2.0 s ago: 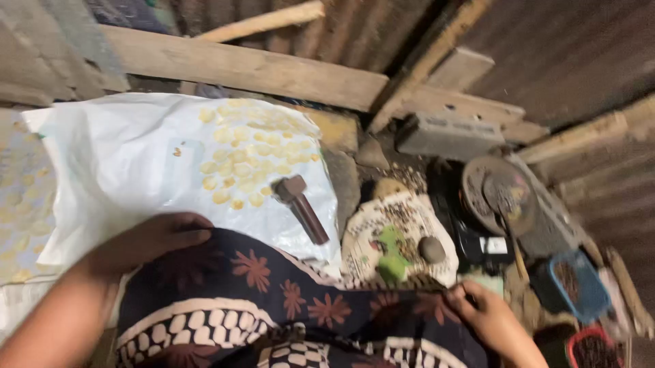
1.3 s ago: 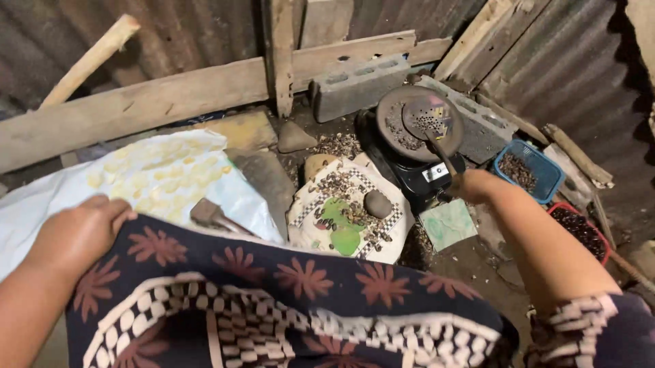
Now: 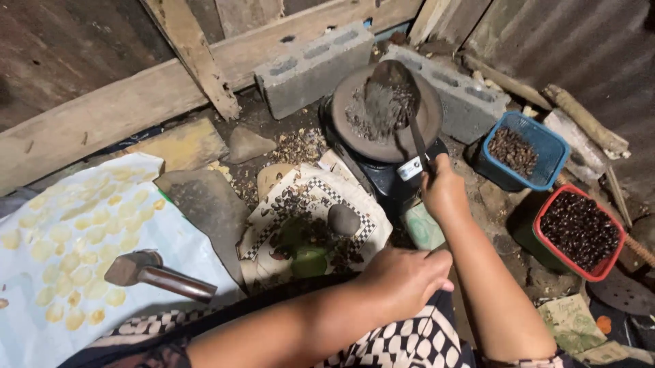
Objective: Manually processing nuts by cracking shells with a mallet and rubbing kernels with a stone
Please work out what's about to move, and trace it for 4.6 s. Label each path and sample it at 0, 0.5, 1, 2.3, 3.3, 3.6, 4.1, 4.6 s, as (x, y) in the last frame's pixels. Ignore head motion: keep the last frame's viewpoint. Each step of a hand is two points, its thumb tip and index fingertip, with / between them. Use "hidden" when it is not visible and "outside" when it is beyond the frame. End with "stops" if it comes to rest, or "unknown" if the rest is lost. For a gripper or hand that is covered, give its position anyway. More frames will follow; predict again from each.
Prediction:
perforated metal skimmer with wooden handle: (403, 107) (380, 137) (391, 107) (382, 124) stops
round grey stone: (343, 220) (343, 220) (343, 220) (334, 222) (315, 215) (311, 220) (301, 226) (311, 223)
left hand: (446, 280)/(438, 273) (313, 234)/(312, 235) (291, 260)/(276, 230) (293, 257)/(295, 244) (282, 236)/(287, 228) (283, 233)/(282, 226) (283, 232)/(283, 224) (290, 232)/(286, 224)
right hand: (427, 177)/(434, 167) (408, 177)/(410, 174) (416, 188)/(421, 178) (321, 245)/(318, 212) (300, 221)/(307, 207) (296, 232)/(306, 214) (289, 240)/(289, 218) (298, 234)/(309, 216)

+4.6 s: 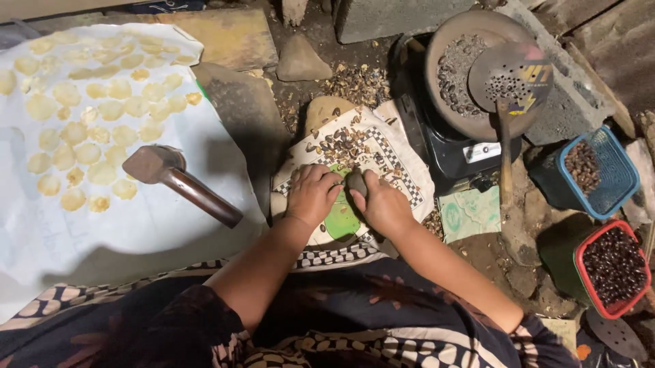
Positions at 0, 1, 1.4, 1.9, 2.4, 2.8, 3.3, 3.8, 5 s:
left hand: (341, 188)/(339, 178) (343, 188)/(341, 180) (329, 190)/(332, 176) (343, 189)/(339, 181) (329, 184)/(332, 177) (337, 186)/(334, 181) (331, 186)/(334, 175) stops
right hand: (355, 194)/(368, 177) (358, 203)/(361, 179) (351, 188)/(357, 165) (359, 199)/(366, 178) (357, 183)/(368, 167) (357, 196)/(367, 179) (352, 187)/(362, 170) (354, 190)/(363, 172) (352, 190)/(358, 168)

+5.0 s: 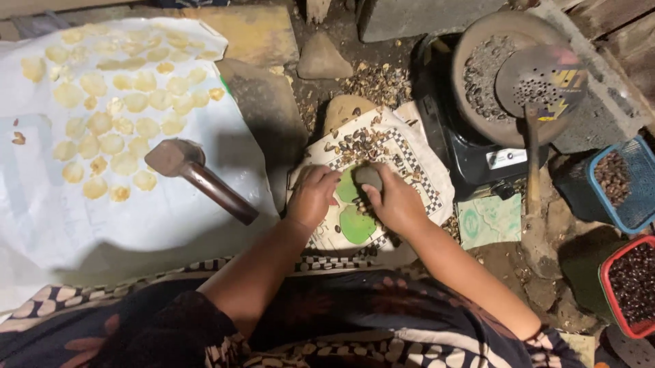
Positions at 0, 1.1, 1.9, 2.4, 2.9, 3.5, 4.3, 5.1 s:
round grey stone: (367, 177) (362, 178) (357, 177) (375, 165) (392, 166) stops
left hand: (340, 184)/(341, 174) (331, 183)/(328, 175) (338, 194)/(335, 164) (335, 191)/(334, 162) (363, 203)/(362, 201) (363, 185)/(353, 184) (351, 185)/(352, 185) (341, 182)/(343, 189)
right hand: (366, 189)/(372, 167) (363, 190)/(374, 175) (357, 188)/(369, 173) (378, 193)/(367, 157) (379, 215)/(379, 210) (390, 200)/(392, 194) (378, 195)/(379, 193) (392, 196)/(384, 193)

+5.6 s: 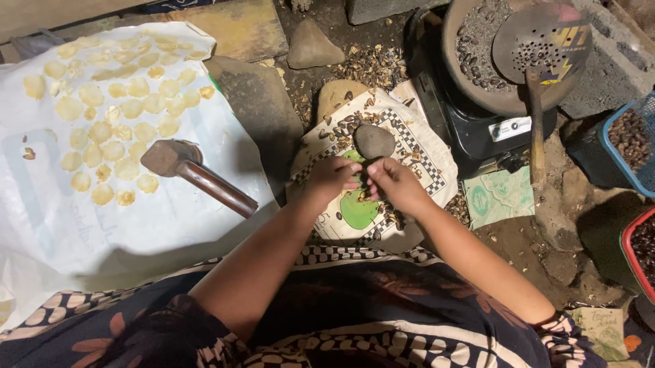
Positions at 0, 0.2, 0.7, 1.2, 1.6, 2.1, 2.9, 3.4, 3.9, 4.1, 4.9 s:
handful of pale yellow kernels: hidden hidden hidden hidden hidden hidden hidden (333, 171) (345, 175) (367, 190) (352, 176)
left hand: (355, 165)/(354, 166) (358, 166)/(362, 171) (372, 180)/(367, 173) (340, 162)/(347, 164) (332, 161)/(341, 154) (344, 171)/(351, 171) (347, 192)/(342, 189) (333, 161)/(335, 165) (346, 174)/(351, 168) (363, 186)/(369, 187) (358, 157)/(360, 169)
right hand: (374, 168)/(370, 175) (372, 173)/(367, 181) (374, 169)/(373, 185) (372, 180)/(384, 186) (369, 196)/(370, 190) (364, 201)/(361, 197) (352, 190)/(353, 185) (366, 185)/(364, 182) (361, 187)/(357, 182) (374, 167)/(361, 176) (398, 207)/(395, 202)

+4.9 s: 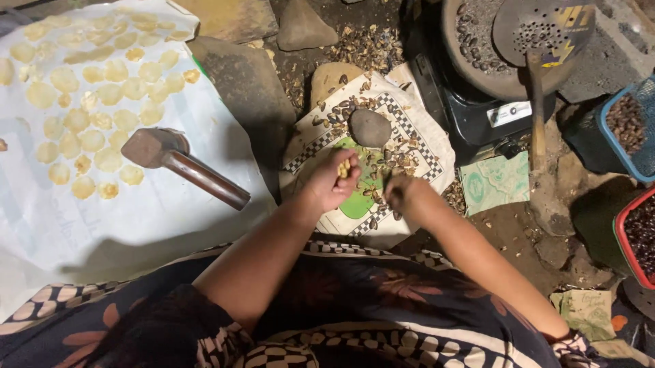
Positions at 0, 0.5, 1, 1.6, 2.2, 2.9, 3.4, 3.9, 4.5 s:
brown metal mallet: (177, 163) (177, 163) (177, 163) (177, 163) (177, 163) (202, 124) (200, 121) (166, 125) (166, 127)
handful of pale yellow kernels: (344, 169) (337, 148) (352, 163) (310, 136) (235, 87) (192, 117) hidden hidden hidden
left hand: (351, 149)/(353, 161) (347, 157)/(349, 160) (333, 137)/(350, 148) (372, 135)/(355, 116) (246, 70)/(267, 50) (194, 121)/(194, 115) (149, 143)/(133, 129) (131, 149)/(126, 142) (124, 152)/(117, 147)
right hand: (391, 201)/(388, 195) (395, 176)/(393, 172) (389, 170)/(381, 168) (402, 146)/(391, 155) (288, 152)/(288, 152) (199, 137)/(232, 115) (202, 133)/(234, 128) (167, 135)/(200, 119) (166, 135)/(201, 110)

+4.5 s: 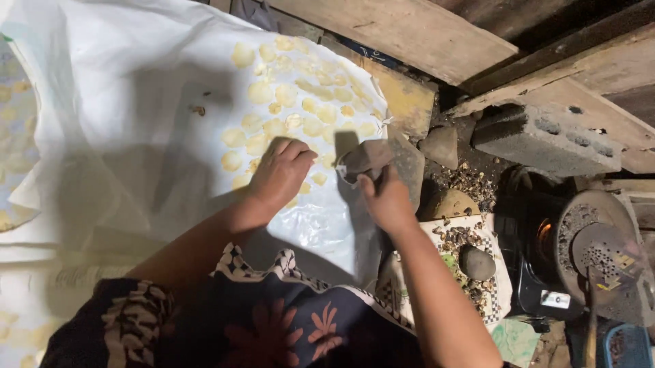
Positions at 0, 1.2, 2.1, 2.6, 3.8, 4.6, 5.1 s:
brown metal mallet: (368, 171) (388, 190) (367, 192) (351, 193) (396, 212) (374, 184) (339, 197)
left hand: (313, 162)/(315, 157) (305, 168)/(300, 151) (327, 188)/(323, 181) (302, 170)/(303, 155) (329, 188)/(331, 174) (323, 185)/(319, 183) (296, 170)/(296, 159)
right hand: (363, 176)/(386, 167) (372, 199)/(389, 210) (356, 199)/(376, 195) (343, 201)/(364, 199) (378, 207)/(382, 189) (355, 196)/(373, 193) (331, 208)/(355, 204)

